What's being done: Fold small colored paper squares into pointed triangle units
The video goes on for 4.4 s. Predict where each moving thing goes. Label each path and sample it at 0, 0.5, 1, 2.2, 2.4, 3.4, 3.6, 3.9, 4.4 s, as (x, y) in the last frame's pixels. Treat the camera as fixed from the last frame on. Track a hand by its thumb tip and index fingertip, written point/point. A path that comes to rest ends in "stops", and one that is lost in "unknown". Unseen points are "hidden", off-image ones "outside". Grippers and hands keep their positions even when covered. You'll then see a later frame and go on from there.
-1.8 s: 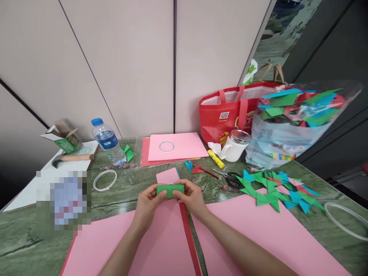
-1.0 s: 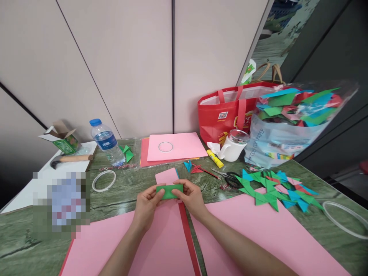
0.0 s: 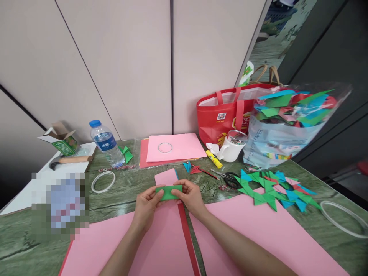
left hand: (165, 192)/(165, 186) (166, 193)/(168, 188) (170, 195)/(172, 190) (172, 198)/(170, 186) (170, 199)/(171, 183) (165, 195)/(171, 188) (166, 195)/(170, 187) (167, 196)/(169, 187) (164, 192)/(164, 183)
right hand: (172, 191)/(174, 186) (172, 191)/(171, 190) (174, 188)/(173, 193) (175, 189)/(174, 194) (174, 189)/(174, 194) (170, 199)/(173, 193) (170, 197)/(172, 191) (172, 198)/(172, 191) (174, 192)/(179, 191)

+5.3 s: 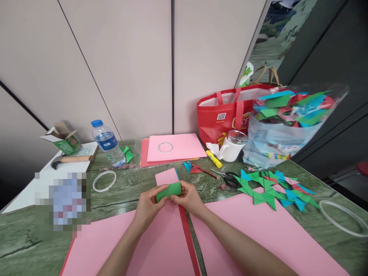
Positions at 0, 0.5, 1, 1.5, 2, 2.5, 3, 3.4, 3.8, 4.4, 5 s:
green paper square: (170, 191) (165, 188) (168, 186) (169, 189) (173, 191) (166, 187) (170, 185) (170, 183) (172, 184) (171, 185) (171, 187)
left hand: (167, 197)/(169, 186) (164, 194)/(165, 182) (163, 188)/(155, 172) (166, 194)/(163, 181) (172, 196)/(169, 194) (166, 188)/(168, 187) (174, 198)/(176, 191) (169, 191)/(170, 186) (169, 190)/(170, 189) (168, 191)/(168, 189) (170, 193)/(169, 188)
right hand: (171, 197)/(173, 191) (174, 191)/(172, 182) (176, 186)/(176, 184) (172, 193)/(170, 184) (179, 183)/(184, 180) (167, 208)/(170, 191) (173, 190)/(176, 192) (171, 194)/(175, 189) (171, 192)/(177, 188) (171, 191)/(177, 189) (171, 192)/(176, 191)

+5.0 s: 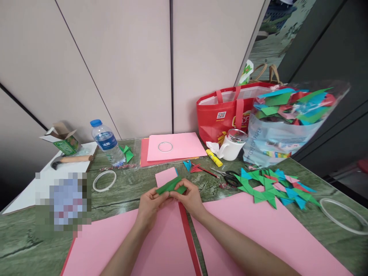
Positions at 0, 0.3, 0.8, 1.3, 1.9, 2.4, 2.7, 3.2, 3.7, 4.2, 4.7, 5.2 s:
left hand: (170, 193)/(169, 188) (169, 193)/(170, 188) (169, 193)/(170, 189) (170, 194)/(170, 189) (170, 194)/(170, 189) (167, 194)/(167, 190) (165, 194)/(163, 191) (164, 189)/(162, 187) (163, 190)/(163, 181) (169, 193)/(169, 182) stops
right hand: (171, 192)/(176, 191) (171, 193)/(170, 187) (172, 193)/(173, 189) (172, 194)/(173, 188) (173, 197)/(172, 187) (177, 198)/(170, 185) (178, 192)/(171, 187) (175, 189)/(170, 186) (169, 200)/(169, 195) (173, 191)/(179, 186) (172, 191)/(178, 187) (172, 192)/(173, 189)

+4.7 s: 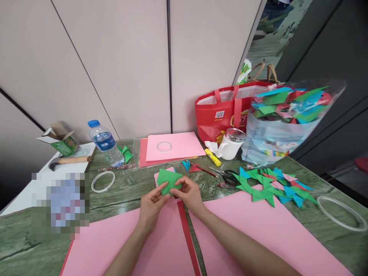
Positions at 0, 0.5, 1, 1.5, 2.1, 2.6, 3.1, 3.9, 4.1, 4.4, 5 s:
left hand: (171, 195)/(167, 182) (171, 194)/(167, 183) (170, 195)/(167, 183) (166, 197)/(166, 185) (161, 188)/(156, 172) (162, 190)/(165, 182) (160, 189)/(162, 181) (168, 194)/(165, 181) stops
right hand: (171, 191)/(177, 187) (171, 192)/(171, 189) (173, 193)/(176, 185) (178, 188)/(177, 185) (174, 190)/(172, 187) (171, 192)/(169, 190) (167, 204)/(167, 196) (170, 193)/(176, 189) stops

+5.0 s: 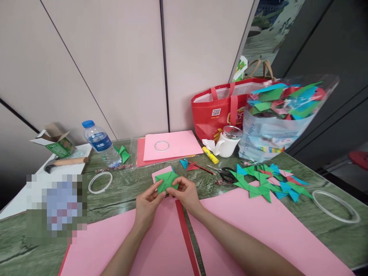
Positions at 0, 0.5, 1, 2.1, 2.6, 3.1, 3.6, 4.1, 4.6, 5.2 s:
green paper square: (167, 181) (167, 181) (167, 182) (164, 190) (165, 191) (166, 191) (167, 189) (168, 190) (167, 200) (169, 204)
left hand: (167, 192)/(161, 179) (166, 192)/(161, 180) (165, 192)/(162, 182) (159, 190)/(157, 183) (159, 193)/(166, 187) (160, 197)/(168, 188) (162, 203)/(171, 193) (163, 200)/(172, 191) (165, 191)/(165, 187) (166, 192)/(167, 192)
right hand: (167, 189)/(174, 186) (167, 190)/(174, 186) (169, 191)/(178, 180) (172, 188)/(168, 186) (172, 190)/(165, 186) (172, 193)/(166, 181) (171, 186)/(169, 182) (172, 186)/(172, 185) (169, 190)/(169, 183) (169, 189)/(168, 189)

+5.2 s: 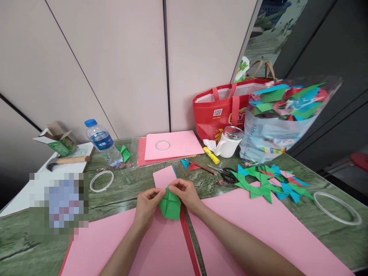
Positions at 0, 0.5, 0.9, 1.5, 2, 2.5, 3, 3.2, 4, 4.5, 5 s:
green paper square: (170, 203) (172, 203) (174, 200) (173, 201) (171, 201) (171, 201) (164, 186) (163, 187) (161, 186) (161, 186) (162, 180)
left hand: (167, 191)/(168, 191) (168, 191)/(171, 193) (172, 196)/(174, 194) (171, 195)/(174, 193) (170, 193)/(171, 194) (170, 192)/(168, 194) (161, 186)/(154, 172) (161, 187)/(161, 183) (158, 186)/(160, 179) (160, 190)/(160, 179) (160, 189)/(161, 178)
right hand: (170, 188)/(169, 188) (170, 186)/(172, 191) (172, 183)/(174, 188) (172, 186)/(173, 190) (170, 187)/(174, 193) (170, 187)/(171, 191) (172, 185)/(170, 185) (172, 186)/(167, 186) (164, 199)/(165, 190) (163, 201)/(163, 193) (166, 192)/(170, 190)

